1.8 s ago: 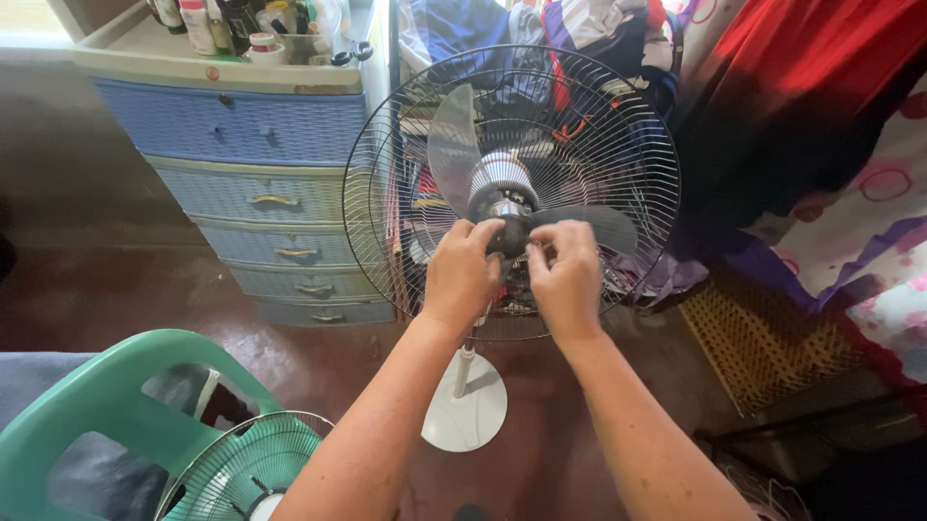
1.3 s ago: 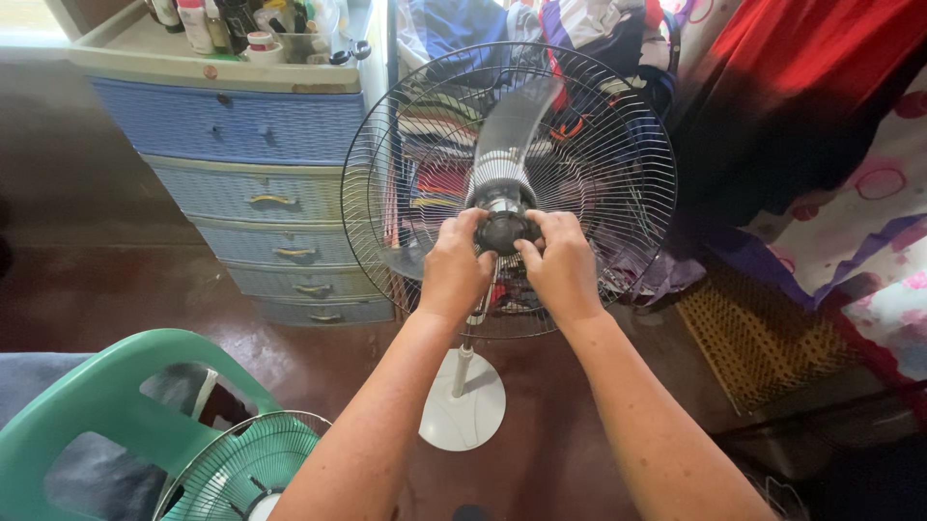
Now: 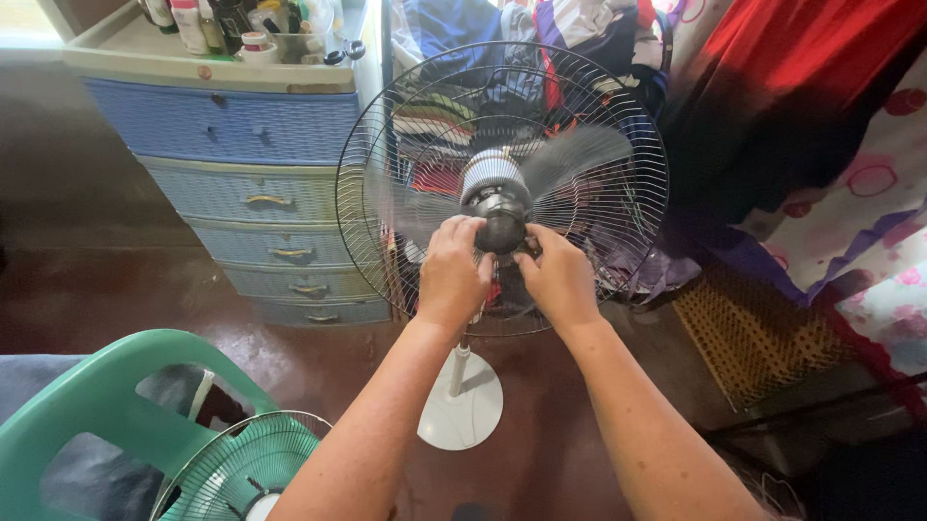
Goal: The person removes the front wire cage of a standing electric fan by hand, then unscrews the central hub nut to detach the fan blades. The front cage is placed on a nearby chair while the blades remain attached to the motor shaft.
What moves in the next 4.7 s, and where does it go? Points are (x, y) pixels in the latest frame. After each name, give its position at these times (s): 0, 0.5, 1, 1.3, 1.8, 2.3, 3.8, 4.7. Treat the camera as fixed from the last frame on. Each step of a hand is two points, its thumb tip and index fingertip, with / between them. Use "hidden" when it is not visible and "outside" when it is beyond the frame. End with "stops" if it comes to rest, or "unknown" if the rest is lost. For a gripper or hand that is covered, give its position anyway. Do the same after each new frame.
left hand: (491, 257)/(480, 221) (487, 255)/(468, 213) (502, 259)/(490, 205) (502, 248)/(488, 204) (487, 240)/(474, 208) (500, 253)/(492, 217) (492, 258)/(483, 220) (488, 238)/(469, 215)

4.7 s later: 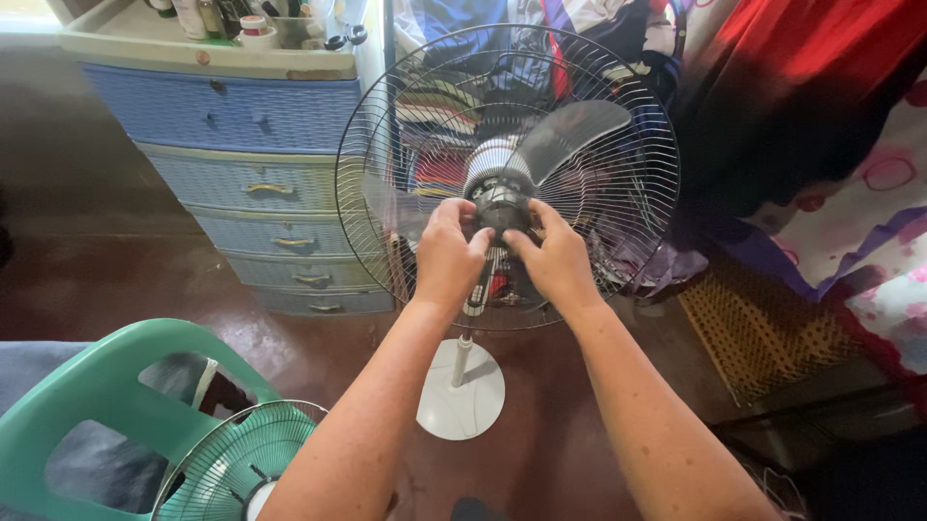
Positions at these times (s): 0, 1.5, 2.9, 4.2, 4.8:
left hand: (488, 229)/(469, 206) (501, 244)/(474, 194) (480, 230)/(469, 206) (496, 169)/(493, 170) (502, 251)/(480, 199)
right hand: (509, 237)/(529, 203) (524, 246)/(535, 228) (539, 247)/(545, 242) (507, 200)/(508, 195) (514, 232)/(518, 206)

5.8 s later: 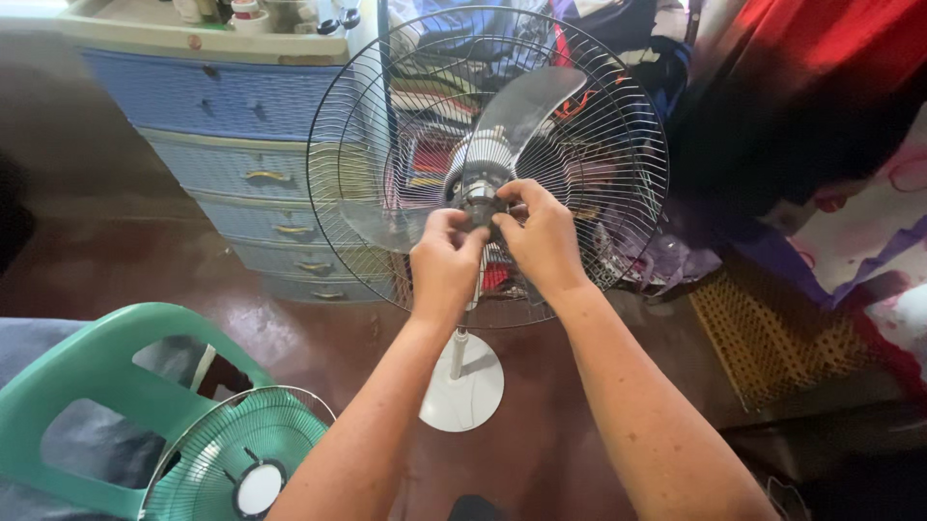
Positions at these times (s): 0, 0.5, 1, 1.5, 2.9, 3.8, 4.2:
left hand: (481, 230)/(462, 220) (487, 233)/(471, 210) (484, 220)/(472, 207) (491, 231)/(483, 207) (487, 228)/(466, 213) (492, 229)/(483, 215) (492, 232)/(482, 210)

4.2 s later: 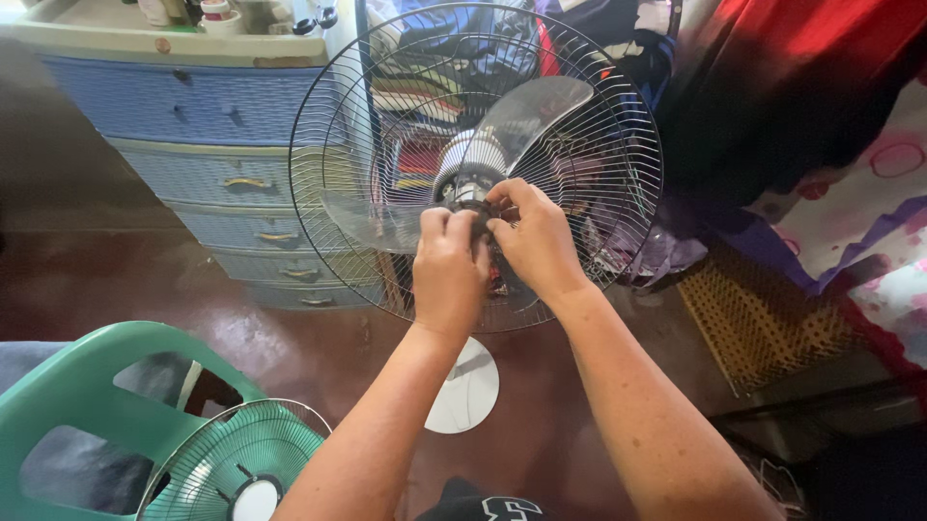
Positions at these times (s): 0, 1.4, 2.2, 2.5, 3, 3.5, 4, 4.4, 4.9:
left hand: (484, 234)/(473, 213) (477, 232)/(454, 219) (482, 245)/(475, 215) (476, 239)/(467, 214) (472, 237)/(468, 216) (453, 209)/(450, 190) (464, 213)/(461, 189) stops
right hand: (493, 223)/(495, 198) (493, 221)/(495, 195) (491, 222)/(493, 197) (492, 226)/(493, 200) (489, 220)/(490, 195) (468, 254)/(474, 218) (468, 245)/(472, 216) (469, 250)/(468, 228) (474, 250)/(474, 225)

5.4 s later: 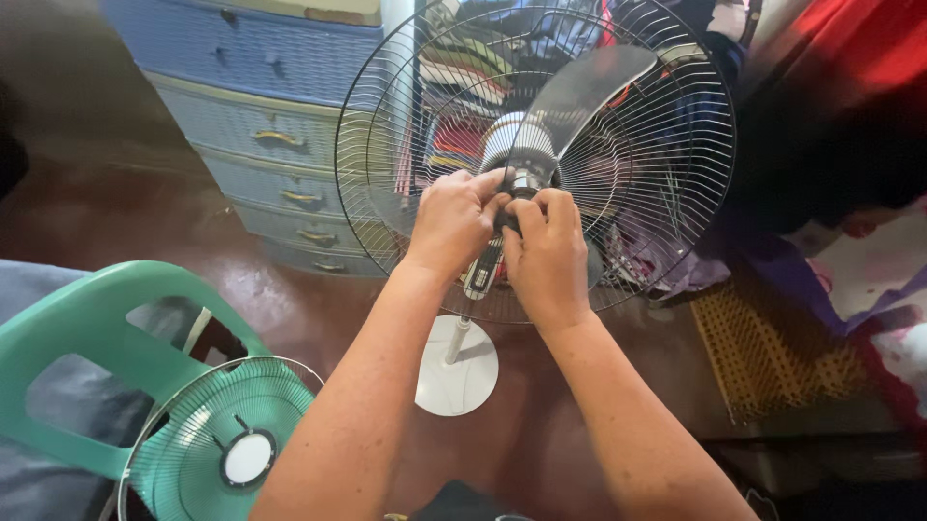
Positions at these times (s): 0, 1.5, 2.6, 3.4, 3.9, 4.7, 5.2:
right hand: (506, 231)/(513, 208) (497, 224)/(512, 203) (499, 222)/(521, 203) (536, 209)/(502, 229) (531, 209)/(501, 229) (533, 212)/(502, 227) (500, 227)/(530, 205)

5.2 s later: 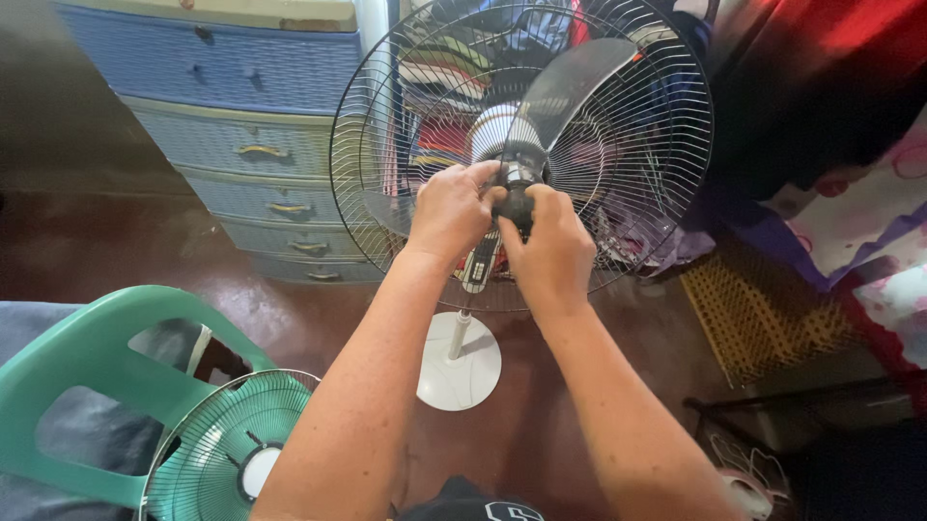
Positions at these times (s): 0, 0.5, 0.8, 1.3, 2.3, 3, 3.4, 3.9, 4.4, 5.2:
translucent grey fan blades: (517, 172) (518, 170) (518, 170) (503, 172) (495, 176) (495, 176) (493, 174) (494, 176) (497, 176) (497, 169)
black hub nut: (516, 204) (518, 202) (519, 202) (499, 205) stops
left hand: (500, 193)/(497, 165) (502, 192)/(497, 162) (501, 191)/(497, 164) (510, 208)/(500, 198) (493, 198)/(515, 230) stops
right hand: (502, 219)/(530, 194) (502, 208)/(531, 205) (502, 206)/(532, 203) (517, 177)/(530, 153) (505, 185)/(507, 174) stops

